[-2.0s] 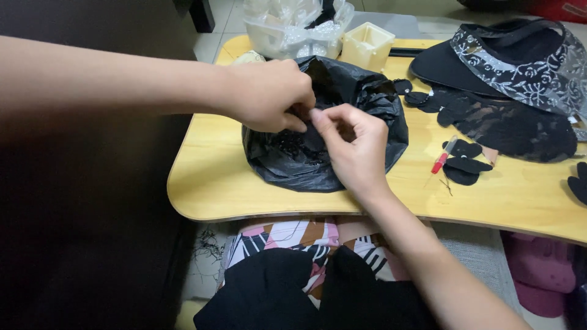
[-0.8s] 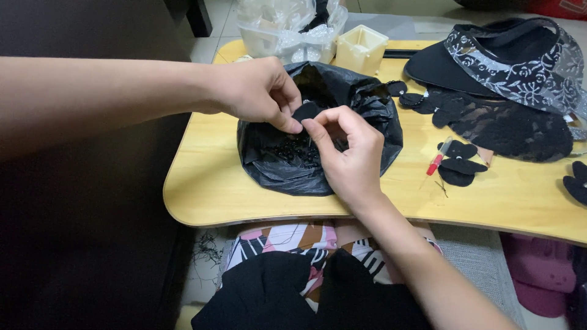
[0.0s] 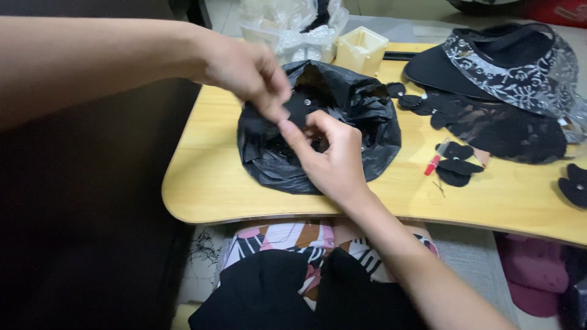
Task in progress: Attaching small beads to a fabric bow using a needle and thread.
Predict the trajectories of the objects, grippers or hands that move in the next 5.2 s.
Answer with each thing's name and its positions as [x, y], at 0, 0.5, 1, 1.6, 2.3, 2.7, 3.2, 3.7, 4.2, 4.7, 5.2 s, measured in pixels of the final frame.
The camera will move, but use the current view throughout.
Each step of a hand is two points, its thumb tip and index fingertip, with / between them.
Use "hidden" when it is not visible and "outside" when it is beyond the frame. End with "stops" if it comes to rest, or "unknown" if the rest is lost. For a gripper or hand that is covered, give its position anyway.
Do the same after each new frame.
black fabric bow: [280, 114] [275, 136] [258, 135] [266, 139] [264, 120] [268, 140] [292, 109] [312, 124] [219, 126] [207, 140] [203, 142]
left hand: [285, 121]/[265, 110] [286, 145]/[274, 139] [270, 140]/[244, 123] [270, 144]/[262, 138] [275, 127]/[254, 114] [276, 148]/[256, 134] [302, 120]/[303, 108] [315, 143]/[312, 138] [220, 116]/[219, 117] [205, 130]/[209, 132] [201, 134]/[206, 135]
right hand: [284, 125]/[303, 143] [296, 127]/[303, 134] [301, 128]/[309, 144] [306, 125]/[307, 143] [308, 128]/[311, 129] [310, 130]/[309, 137] [332, 118]/[328, 126] [325, 118]/[324, 127] [274, 112]/[271, 124] [222, 114]/[218, 118] [227, 112]/[220, 114]

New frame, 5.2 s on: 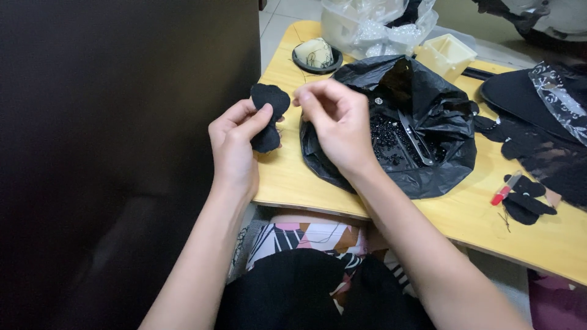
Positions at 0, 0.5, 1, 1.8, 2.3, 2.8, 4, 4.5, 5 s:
black fabric bow: [269, 116] [271, 121] [284, 128] [270, 115] [275, 117] [249, 106] [287, 100] [271, 92] [276, 99]
left hand: [269, 108]/[272, 110] [273, 110]/[277, 115] [285, 124]/[292, 108] [269, 117]/[272, 100] [275, 109]/[277, 104] [247, 96]/[249, 98] [287, 116]/[281, 113] [275, 107]/[270, 106] [281, 114]/[275, 113]
right hand: [302, 91]/[295, 92] [320, 86]/[314, 91] [282, 106]/[283, 101] [289, 110]/[284, 113] [284, 113]/[287, 121] [293, 108]/[295, 95] [303, 101]/[296, 124] [283, 113]/[288, 126] [301, 111]/[294, 123]

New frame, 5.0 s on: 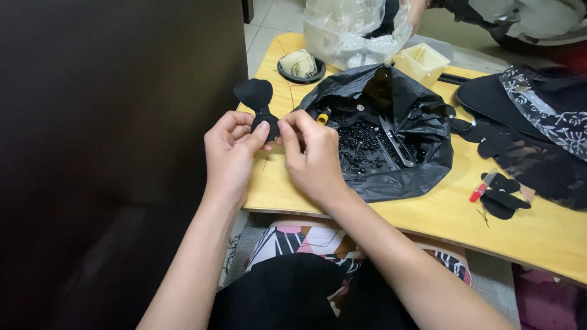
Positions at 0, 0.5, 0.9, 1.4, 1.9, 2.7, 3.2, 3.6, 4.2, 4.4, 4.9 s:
black fabric bow: [260, 109] [257, 107] [251, 105] [261, 103] [256, 103] [278, 104] [288, 96] [288, 97] [290, 98] [293, 96] [268, 112]
left hand: [266, 124]/[260, 123] [263, 121]/[258, 122] [254, 118]/[252, 116] [260, 116]/[259, 113] [236, 112]/[250, 112] [246, 107]/[256, 127] [202, 110]/[229, 128] [258, 116]/[265, 125] [262, 119]/[266, 121] [254, 119]/[262, 120] [245, 108]/[258, 112]
right hand: [284, 120]/[278, 132] [288, 122]/[282, 128] [288, 126]/[282, 110] [271, 123]/[273, 140] [272, 123]/[269, 144] [279, 121]/[277, 145] [293, 111]/[280, 138] [293, 111]/[282, 138] [293, 110]/[283, 139] [297, 108]/[286, 136] [275, 125]/[273, 152]

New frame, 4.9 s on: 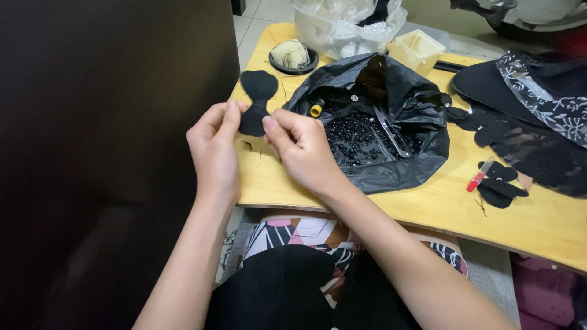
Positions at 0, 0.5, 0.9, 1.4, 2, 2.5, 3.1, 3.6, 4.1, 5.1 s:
black fabric bow: [258, 104] [253, 109] [252, 109] [246, 115] [244, 117] [254, 108] [258, 102] [249, 115] stops
left hand: [235, 100]/[248, 105] [242, 109]/[241, 108] [223, 102]/[235, 103] [228, 106]/[232, 106] [220, 109]/[228, 110] [193, 115]/[207, 118] [228, 105]/[226, 106] [240, 106]/[237, 103] stops
right hand: [266, 117]/[265, 145] [262, 121]/[264, 149] [262, 122]/[264, 149] [259, 127]/[262, 153] [260, 127]/[261, 151] [267, 118]/[265, 144] [268, 119]/[263, 142] [250, 133]/[250, 146] [273, 115]/[270, 120] [262, 119]/[263, 124]

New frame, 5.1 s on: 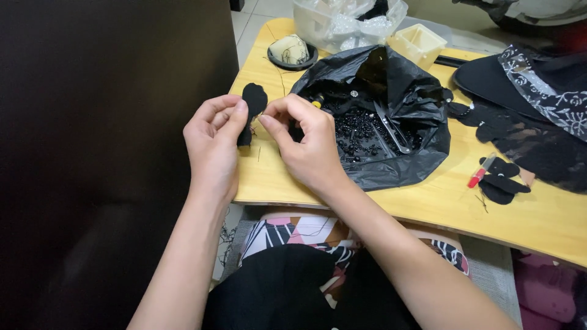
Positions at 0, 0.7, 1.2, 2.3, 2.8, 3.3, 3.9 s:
black fabric bow: [250, 114] [252, 114] [243, 112] [237, 111] [245, 114] stops
left hand: [241, 103]/[237, 100] [244, 104]/[237, 99] [234, 101]/[232, 99] [228, 102]/[225, 101] [233, 103]/[231, 103] [234, 103]/[233, 103] [238, 104]/[237, 103]
right hand: [261, 115]/[262, 120] [267, 114]/[266, 121] [258, 123]/[258, 120] [278, 126]/[276, 128] [262, 121]/[257, 119] [266, 120]/[264, 122] [261, 123]/[258, 125]

